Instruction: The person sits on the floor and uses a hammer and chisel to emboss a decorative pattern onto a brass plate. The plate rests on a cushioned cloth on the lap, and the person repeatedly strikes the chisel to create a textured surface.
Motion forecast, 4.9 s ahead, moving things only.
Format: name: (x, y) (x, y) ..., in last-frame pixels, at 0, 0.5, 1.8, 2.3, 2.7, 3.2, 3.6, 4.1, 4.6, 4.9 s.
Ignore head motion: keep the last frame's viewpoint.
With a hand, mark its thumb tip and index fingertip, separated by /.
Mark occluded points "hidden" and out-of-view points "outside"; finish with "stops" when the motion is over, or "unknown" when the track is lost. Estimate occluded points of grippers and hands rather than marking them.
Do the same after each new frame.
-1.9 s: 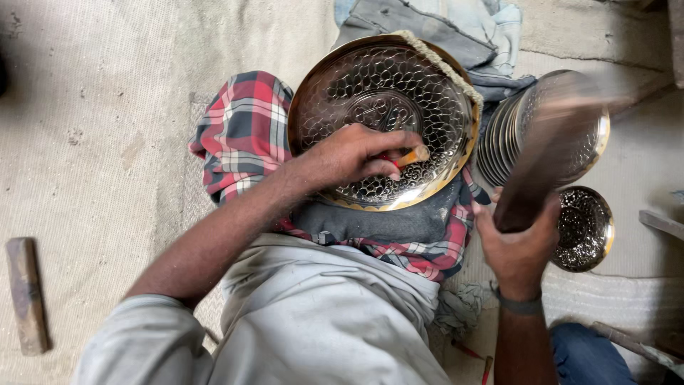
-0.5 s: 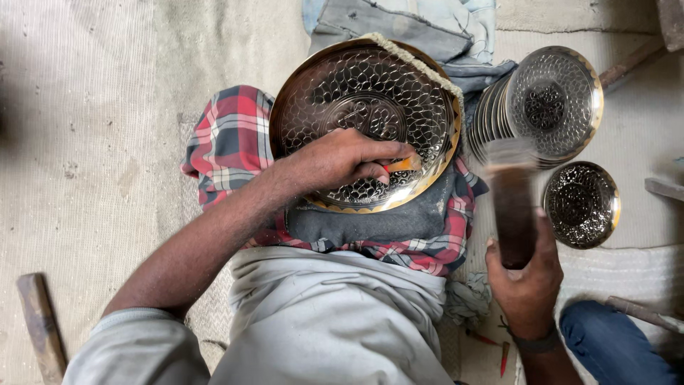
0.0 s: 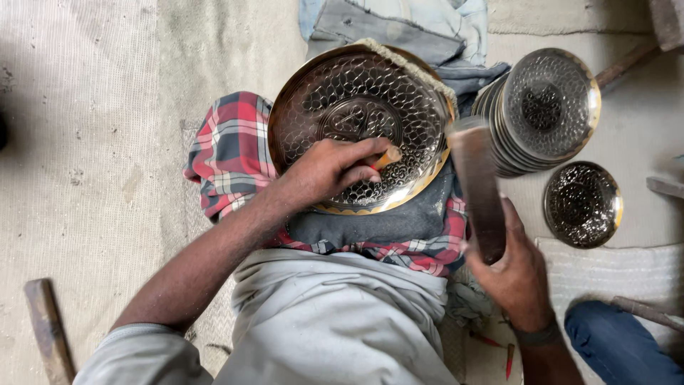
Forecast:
wooden mallet bar: (480, 190) (467, 189) (468, 172) (500, 136) (484, 147) (468, 164) (514, 142) (491, 122) (400, 143) (417, 127)
orange-handled chisel: (386, 158) (393, 163) (370, 158) (366, 160) (365, 159) (366, 163) (358, 161) (332, 175) (329, 169) (331, 170)
left hand: (381, 177)/(393, 142) (382, 182)/(398, 146) (372, 177)/(379, 142) (367, 180)/(371, 144) (363, 181)/(369, 142) (361, 182)/(369, 145) (356, 181)/(361, 144) (342, 192)/(325, 161) (335, 187)/(323, 157) (337, 187)/(325, 157)
right hand: (469, 245)/(506, 195) (492, 234)/(500, 186) (480, 229)/(502, 173) (475, 196)/(520, 127) (481, 208)/(507, 145) (487, 215)/(501, 158) (485, 198)/(522, 144) (422, 170)/(480, 115) (471, 180)/(431, 129) (462, 181)/(443, 115)

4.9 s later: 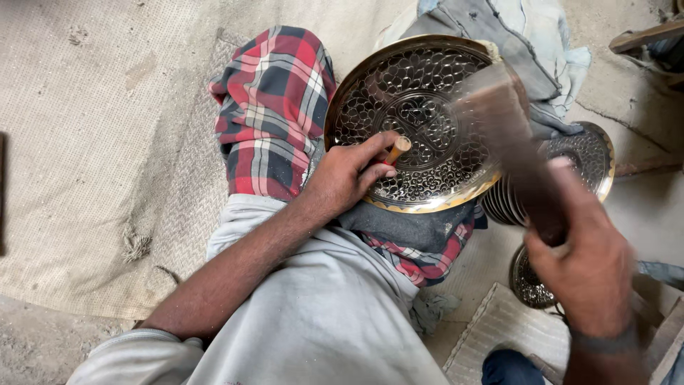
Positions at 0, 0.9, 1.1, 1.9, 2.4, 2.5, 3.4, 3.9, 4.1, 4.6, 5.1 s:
wooden mallet bar: (515, 155) (472, 175) (485, 144) (447, 133) (449, 151) (447, 134) (461, 109) (529, 216) (490, 213) (506, 191) (510, 196)
orange-handled chisel: (397, 151) (385, 155) (368, 147) (368, 152) (370, 157) (370, 153) (364, 152) (427, 158) (426, 157) (428, 160) (427, 164)
left hand: (393, 171)/(398, 136) (387, 171)/(392, 136) (378, 168)/(365, 135) (379, 170)/(366, 140) (381, 172)/(369, 141) (381, 174)/(370, 143) (379, 170)/(366, 145) (419, 182)/(438, 140) (418, 181)/(435, 139) (419, 184)/(438, 146) (418, 186)/(440, 151)
right hand: (525, 224)/(560, 160) (512, 227)/(510, 168) (500, 210)/(530, 151) (513, 193)/(497, 120) (528, 188)/(493, 138) (520, 188)/(497, 137) (487, 189)/(507, 103) (483, 252)/(516, 232) (482, 255)/(517, 231) (526, 239)/(557, 192) (513, 249)/(539, 212)

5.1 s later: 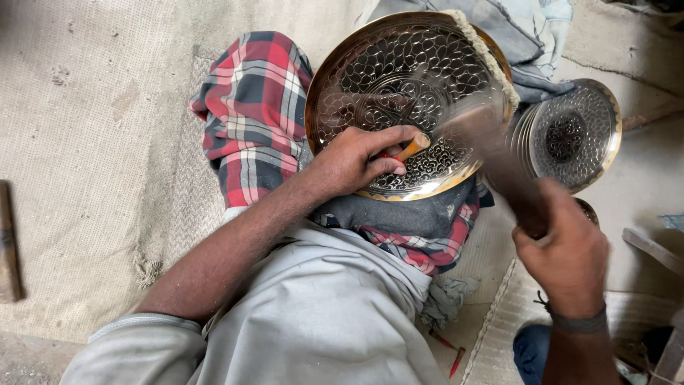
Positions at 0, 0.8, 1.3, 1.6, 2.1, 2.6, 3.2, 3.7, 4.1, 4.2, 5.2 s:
wooden mallet bar: (502, 169) (497, 176) (506, 178) (609, 154) (514, 176) (498, 184) (598, 170) (509, 206) (489, 200) (544, 200) (490, 214)
orange-handled chisel: (411, 149) (411, 147) (416, 147) (425, 145) (425, 148) (425, 151) (428, 151) (430, 160) (433, 167) (433, 167) (433, 172)
left hand: (406, 173)/(423, 134) (407, 169)/(423, 128) (411, 172)/(425, 128) (417, 169)/(433, 129) (415, 170)/(435, 129) (414, 172)/(434, 134) (413, 173)/(434, 136) (414, 179)/(443, 147) (416, 182)/(446, 155) (419, 181)/(449, 155) (420, 183)/(452, 160)
right hand: (514, 223)/(534, 181) (516, 222)/(545, 182) (503, 229)/(533, 192) (516, 217)/(546, 182) (524, 223)/(553, 180) (515, 233)/(541, 194) (513, 234)/(548, 201) (474, 250)/(502, 225) (488, 243)/(518, 215) (489, 243)/(518, 217) (487, 256)/(515, 226)

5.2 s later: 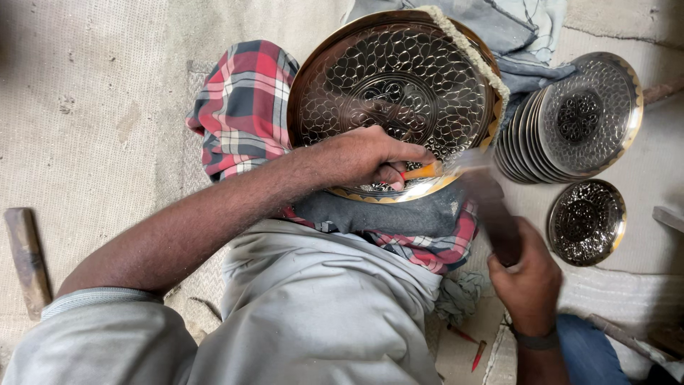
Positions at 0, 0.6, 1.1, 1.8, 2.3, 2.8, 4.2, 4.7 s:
wooden mallet bar: (489, 209) (476, 213) (461, 223) (584, 160) (490, 176) (535, 158) (440, 81) (402, 140)
orange-handled chisel: (421, 172) (421, 175) (416, 191) (394, 144) (389, 143) (393, 141) (321, 145) (332, 149)
left hand: (408, 184)/(439, 158) (405, 189)/(436, 164) (392, 187)/(436, 182) (389, 168)/(399, 125) (388, 166)/(400, 125) (387, 166)/(403, 124) (340, 156)/(318, 130) (340, 156)/(321, 123)
right hand: (491, 252)/(517, 219) (483, 255)/(507, 225) (460, 257)/(484, 240) (500, 209)/(549, 168) (522, 211)/(543, 162) (517, 220)/(546, 169) (437, 164)/(453, 76) (490, 174)/(456, 112)

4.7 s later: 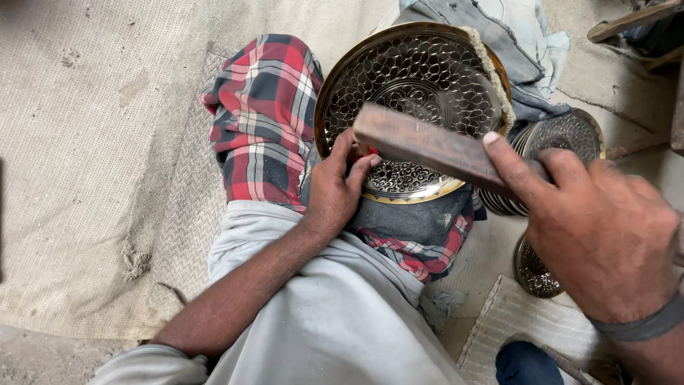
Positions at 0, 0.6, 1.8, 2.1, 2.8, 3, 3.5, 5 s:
wooden mallet bar: (449, 153) (449, 156) (541, 223) (533, 266) (529, 253) (532, 253) (486, 241) (488, 132)
orange-handled chisel: (367, 151) (366, 156) (439, 177) (442, 188) (443, 189) (441, 191) (438, 193) (385, 143)
left hand: (373, 159)/(361, 125) (377, 159)/(368, 133) (423, 190)/(456, 171) (418, 196)/(462, 184) (417, 197)/(464, 185) (418, 196)/(463, 187) (415, 195)/(460, 192) (389, 161)/(383, 124)
right hand: (524, 196)/(513, 136) (521, 199)/(503, 133) (478, 251)/(521, 237) (467, 262)/(503, 261) (469, 267)/(502, 253) (469, 270)/(501, 254) (462, 268)/(496, 254) (543, 216)/(538, 143)

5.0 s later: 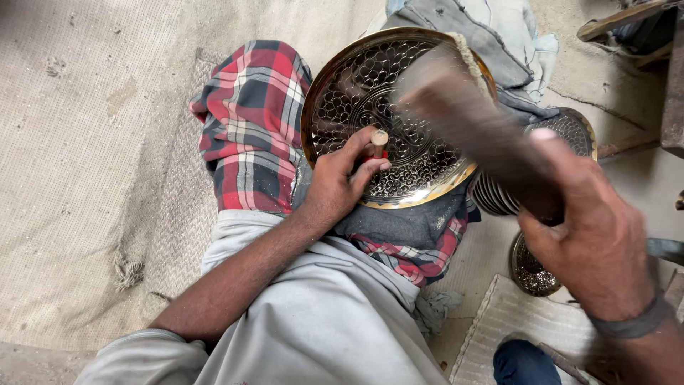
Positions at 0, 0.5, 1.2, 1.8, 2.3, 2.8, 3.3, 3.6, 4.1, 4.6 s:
wooden mallet bar: (481, 134) (467, 173) (562, 129) (491, 138) (497, 160) (486, 179) (585, 130) (484, 183) hidden hidden
orange-handled chisel: (379, 145) (378, 157) (382, 145) (393, 153) (394, 151) (395, 158) (392, 154) (407, 159) (398, 199) (358, 215)
large engraved brass plate: (398, 117) (398, 117) (398, 117) (398, 117) (398, 117) (398, 117) (398, 117) (398, 117) (391, 162) (331, 185)
left hand: (384, 164)/(377, 127) (385, 165)/(382, 129) (390, 168)/(381, 132) (393, 175)/(392, 135) (393, 174)/(394, 131) (391, 173)/(398, 133) (392, 176)/(394, 134) (403, 182)/(410, 147) (383, 215)/(402, 183) (342, 220)/(359, 203)
right hand: (537, 215)/(530, 144) (528, 214)/(507, 156) (510, 200)/(539, 131) (517, 208)/(551, 153) (522, 223)/(528, 165) (523, 221)/(531, 164) (517, 211)/(552, 147) (511, 249)/(525, 190) (426, 278)/(455, 274) (422, 279)/(441, 277)

